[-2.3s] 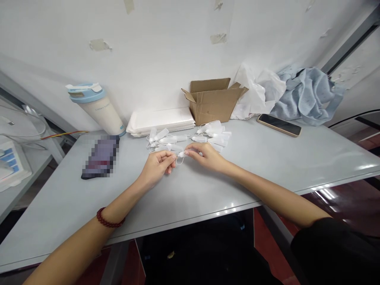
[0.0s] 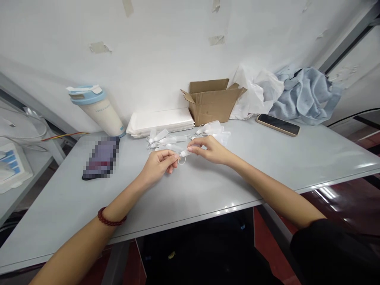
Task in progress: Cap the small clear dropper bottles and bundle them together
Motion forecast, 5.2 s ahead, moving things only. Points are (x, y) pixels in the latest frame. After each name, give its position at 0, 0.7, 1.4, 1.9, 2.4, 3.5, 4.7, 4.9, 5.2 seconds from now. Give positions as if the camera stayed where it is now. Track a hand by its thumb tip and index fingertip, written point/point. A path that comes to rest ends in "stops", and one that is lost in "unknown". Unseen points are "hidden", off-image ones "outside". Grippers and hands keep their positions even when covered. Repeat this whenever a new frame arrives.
small clear dropper bottle with white cap: (187, 152) (186, 153) (187, 152) (186, 153) (172, 155) (173, 155) hidden hidden hidden
small clear dropper bottle with white cap: hidden hidden hidden hidden hidden (197, 140) (190, 146) stops
left hand: (181, 156)/(177, 165) (181, 157)/(178, 166) (176, 152)/(178, 160) (179, 158)/(178, 165) (170, 148)/(169, 155) (169, 155)/(170, 152) (177, 153)/(178, 155) (179, 155)/(179, 156) (181, 156)/(178, 159)
right hand: (187, 148)/(188, 153) (186, 150)/(187, 154) (187, 149)/(188, 154) (186, 151)/(187, 156) (190, 141)/(190, 142) (199, 144)/(196, 139) (189, 139)/(194, 148) stops

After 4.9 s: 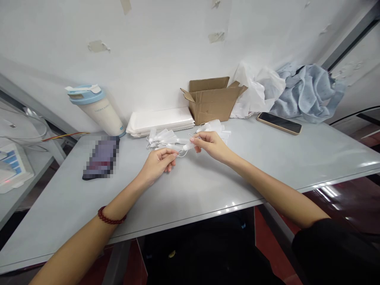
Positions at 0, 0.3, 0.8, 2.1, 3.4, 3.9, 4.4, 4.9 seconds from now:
small clear dropper bottle with white cap: (190, 145) (190, 144) (191, 142) (189, 148) (189, 156) (190, 151) (188, 155) (187, 157)
left hand: (179, 154)/(179, 155) (181, 155)/(178, 158) (184, 157)/(178, 162) (182, 156)/(179, 158) (183, 163)/(182, 165) (181, 157)/(182, 162) (183, 160)/(180, 167) (181, 161)/(180, 168)
right hand: (189, 138)/(194, 148) (189, 137)/(194, 146) (190, 135)/(196, 144) (187, 142)/(192, 150) (187, 150)/(189, 157) (187, 146)/(191, 154) (185, 149)/(190, 157) (185, 151)/(189, 158)

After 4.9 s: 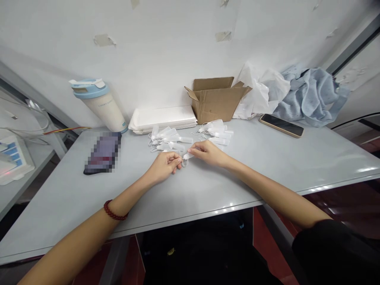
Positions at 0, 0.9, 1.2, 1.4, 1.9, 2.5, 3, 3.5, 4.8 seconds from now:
small clear dropper bottle with white cap: (189, 155) (189, 154) (189, 155) (189, 154) (190, 152) (189, 155) (189, 153) (188, 150) (165, 143)
left hand: (183, 159)/(182, 166) (182, 157)/(180, 165) (182, 158)/(180, 165) (182, 158)/(180, 166) (183, 155)/(180, 164) (183, 158)/(180, 163) (184, 155)/(180, 164) (182, 151)/(180, 160) (159, 139)/(157, 143)
right hand: (188, 150)/(191, 156) (188, 147)/(193, 156) (188, 150)/(191, 157) (188, 149)/(191, 157) (189, 145)/(195, 155) (188, 147)/(199, 157) (188, 147)/(193, 156) (189, 146)/(188, 152) (212, 142)/(212, 137)

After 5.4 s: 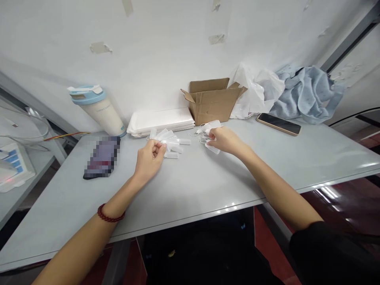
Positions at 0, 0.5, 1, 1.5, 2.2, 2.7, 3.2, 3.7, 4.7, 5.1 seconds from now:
small clear dropper bottle with white cap: (213, 148) (212, 150) (204, 142) (194, 152) (192, 156) (191, 157) stops
left hand: (165, 145)/(161, 151) (168, 147)/(163, 152) (171, 149)/(167, 154) (180, 158)/(180, 157) (181, 158)/(183, 163) (182, 159)/(183, 164) stops
right hand: (209, 144)/(210, 141) (207, 148)/(205, 141) (200, 139)/(200, 146) (190, 153)/(189, 157) (187, 155)/(182, 153) (187, 156)/(183, 154) (187, 156)/(182, 154) (186, 160)/(181, 154) stops

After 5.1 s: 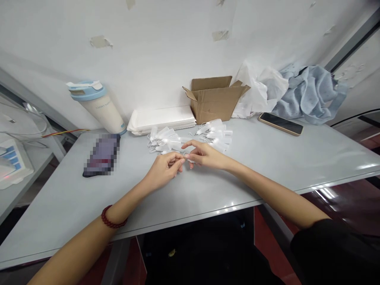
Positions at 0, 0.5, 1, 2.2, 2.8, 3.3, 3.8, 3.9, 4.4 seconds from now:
small clear dropper bottle with white cap: (191, 158) (189, 150) (190, 153) (189, 154) (190, 152) (188, 155) stops
small clear dropper bottle with white cap: hidden hidden hidden hidden hidden hidden hidden (213, 143) (206, 150)
left hand: (185, 160)/(186, 165) (180, 152)/(179, 156) (181, 153)/(179, 161) (182, 156)/(179, 164) (181, 153)/(180, 161) (181, 159)/(177, 168) (176, 160)/(168, 168) (176, 160)/(168, 168) (179, 158)/(170, 167)
right hand: (185, 157)/(181, 151) (187, 152)/(188, 154) (187, 156)/(187, 153) (186, 158)/(186, 156) (186, 155)/(187, 154) (189, 159)/(189, 153) (208, 148)/(212, 146) (211, 148)/(215, 147) (202, 154)/(211, 155)

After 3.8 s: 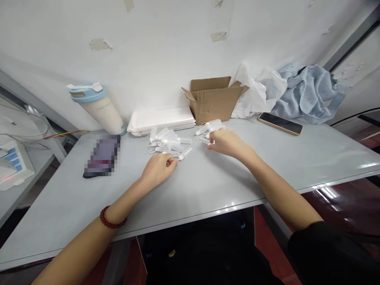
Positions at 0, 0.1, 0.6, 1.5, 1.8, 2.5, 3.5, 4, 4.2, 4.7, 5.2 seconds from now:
small clear dropper bottle with white cap: hidden (213, 143) (206, 151) (201, 156) (201, 160) (194, 153) (194, 158) (194, 158) (194, 159) (194, 164) (194, 165)
left hand: (176, 161)/(168, 168) (176, 161)/(168, 168) (179, 158)/(170, 168) (181, 152)/(183, 160) (179, 149)/(181, 152) (181, 152)/(180, 159) (186, 158)/(185, 165) (187, 159)/(184, 168) (188, 160)/(184, 170) (188, 167)/(186, 174) (189, 168)/(187, 175)
right hand: (208, 148)/(212, 146) (211, 148)/(215, 147) (202, 154)/(211, 155) (194, 148)/(192, 155) (192, 154)/(191, 161) (193, 150)/(189, 156) (191, 158)/(191, 165) (192, 158)/(191, 164) (192, 160)/(192, 166) (191, 166)/(193, 171) (189, 167)/(190, 167)

